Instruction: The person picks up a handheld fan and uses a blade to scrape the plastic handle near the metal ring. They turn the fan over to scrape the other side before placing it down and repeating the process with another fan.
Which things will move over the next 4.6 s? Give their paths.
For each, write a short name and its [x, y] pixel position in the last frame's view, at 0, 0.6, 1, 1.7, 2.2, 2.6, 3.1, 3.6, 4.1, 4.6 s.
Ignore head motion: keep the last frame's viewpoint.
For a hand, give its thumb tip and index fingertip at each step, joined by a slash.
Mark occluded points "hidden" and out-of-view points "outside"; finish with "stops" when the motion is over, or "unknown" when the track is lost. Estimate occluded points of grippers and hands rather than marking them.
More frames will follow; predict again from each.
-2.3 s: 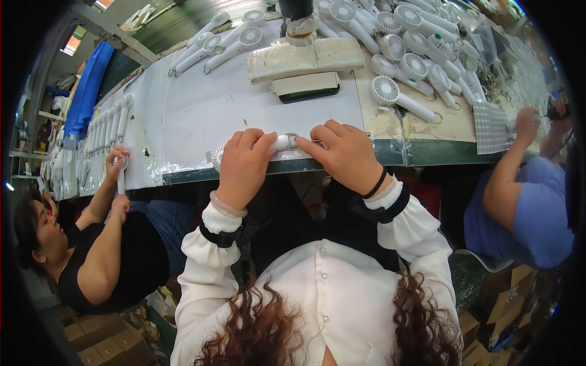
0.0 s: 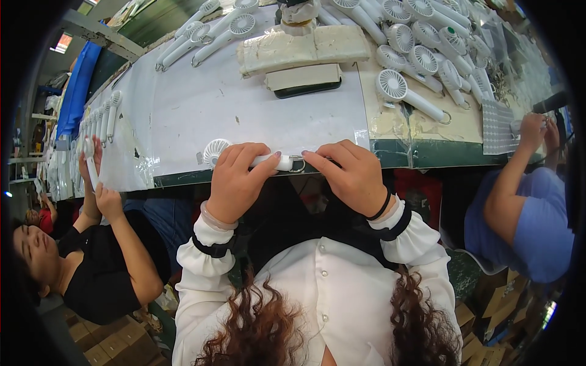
thin metal blade: [299, 156] [299, 157] [300, 155] [298, 157] [300, 154] [298, 157] [298, 158] [304, 150] [322, 137] [319, 136]
right hand: [327, 166]/[309, 154] [325, 168]/[308, 155] [327, 167]/[308, 152] [324, 168]/[305, 155] [325, 165]/[308, 151] [324, 168]/[306, 155] [322, 170]/[305, 156] [326, 163]/[312, 149] [321, 150]/[310, 146] [315, 151]/[303, 149]

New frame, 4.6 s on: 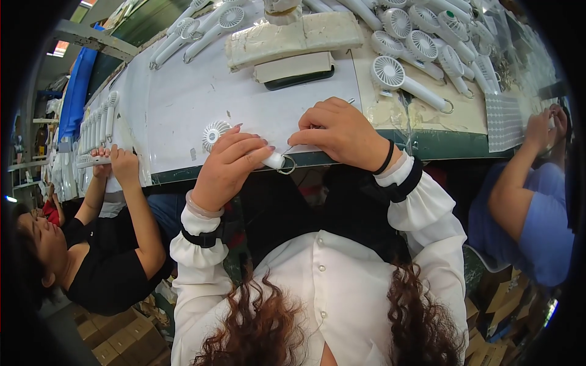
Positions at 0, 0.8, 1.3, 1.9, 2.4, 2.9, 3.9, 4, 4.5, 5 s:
white handheld fan with metal ring: [258, 153] [258, 155] [258, 156] [257, 155] [261, 153] [268, 172] [298, 83] [290, 90] [293, 94] [306, 91]
thin metal blade: [312, 128] [310, 129] [311, 129] [312, 128] [316, 165] [339, 108] [371, 98] [373, 94] [369, 90] [364, 87]
left hand: [261, 165]/[270, 150] [259, 167]/[270, 153] [260, 167]/[270, 153] [259, 167]/[270, 153] [258, 162]/[268, 145] [236, 173]/[268, 140] [306, 107]/[302, 99] [308, 114]/[305, 102] [306, 117]/[302, 97] [316, 125]/[307, 107]
right hand: [309, 143]/[296, 142] [308, 145]/[295, 145] [307, 145]/[294, 145] [308, 144]/[292, 146] [304, 157]/[298, 141] [303, 111]/[293, 123] [352, 86]/[341, 77] [356, 87]/[346, 76] [349, 92]/[343, 77] [346, 91]/[344, 73]

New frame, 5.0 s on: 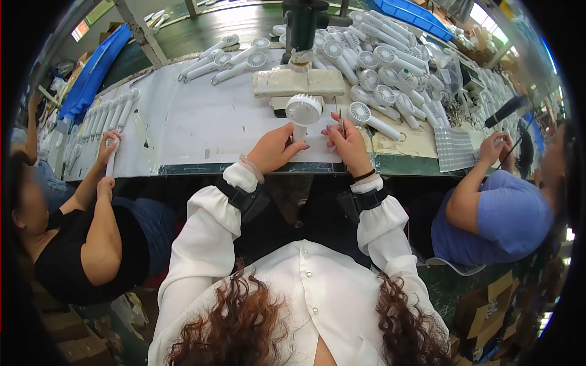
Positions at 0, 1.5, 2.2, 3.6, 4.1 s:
white handheld fan with metal ring: [301, 123] [289, 116] [289, 129] [295, 169] [288, 161]
thin metal blade: [342, 124] [338, 121] [336, 124] [317, 123] [311, 124]
left hand: [306, 147]/[299, 136] [301, 133]/[290, 125] [303, 140]/[299, 131] [291, 172]/[283, 145] [291, 174]/[287, 147]
right hand: [329, 126]/[328, 114] [326, 132]/[329, 115] [325, 134]/[329, 116] [303, 125]/[299, 122] [299, 132]/[293, 124]

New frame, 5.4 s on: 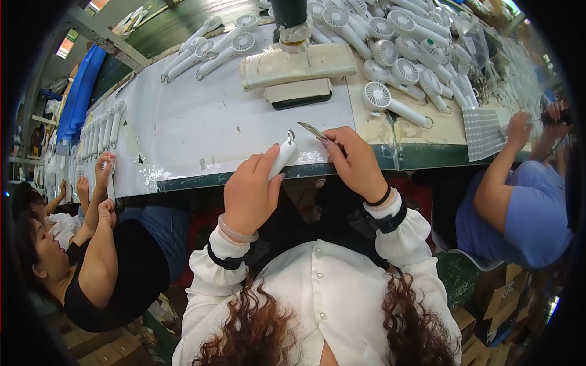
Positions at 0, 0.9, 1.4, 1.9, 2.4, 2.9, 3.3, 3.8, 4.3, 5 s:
thin metal blade: [316, 134] [292, 156] [292, 156] [291, 156] [292, 156] [292, 157] [313, 165] [294, 157] stops
left hand: [277, 177]/[278, 146] [273, 191]/[270, 159] stops
right hand: [329, 143]/[323, 132] [323, 179]/[298, 154] [321, 180]/[296, 154] [322, 179]/[296, 155] [322, 178]/[296, 155] stops

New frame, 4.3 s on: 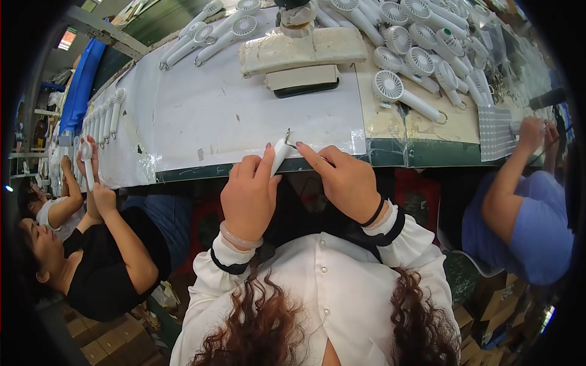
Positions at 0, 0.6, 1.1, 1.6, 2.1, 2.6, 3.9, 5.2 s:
white handheld fan with metal ring: [277, 159] [279, 158] [277, 158] [277, 158] [276, 158] [276, 158] [278, 169] [280, 85]
thin metal blade: [295, 146] [296, 145] [294, 147] [317, 157] [295, 146] [293, 146] [326, 122] [340, 91]
right hand: [328, 168]/[300, 145] [329, 167]/[301, 144] [326, 171]/[299, 147] [330, 173]/[303, 148] [327, 169]/[299, 145] [327, 169]/[298, 146] [327, 139]/[319, 108] [332, 108]/[328, 99]

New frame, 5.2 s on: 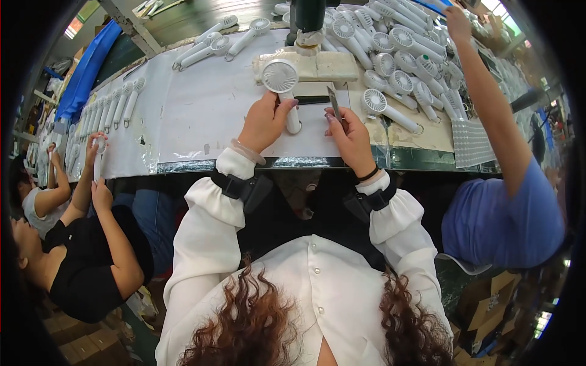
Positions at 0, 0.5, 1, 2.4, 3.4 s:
white handheld fan with metal ring: [286, 96] [292, 107] [291, 112] [292, 113] [282, 175]
thin metal blade: [335, 105] [335, 105] [332, 106] [331, 108] [298, 114]
left hand: [294, 105]/[288, 99] [302, 119]/[293, 109] [303, 126]/[295, 115] [304, 127]/[296, 116] [298, 167]/[292, 152]
right hand: [328, 119]/[324, 112] [330, 119]/[326, 111] [328, 120]/[326, 111] [326, 120]/[324, 111] [296, 127]/[295, 133]

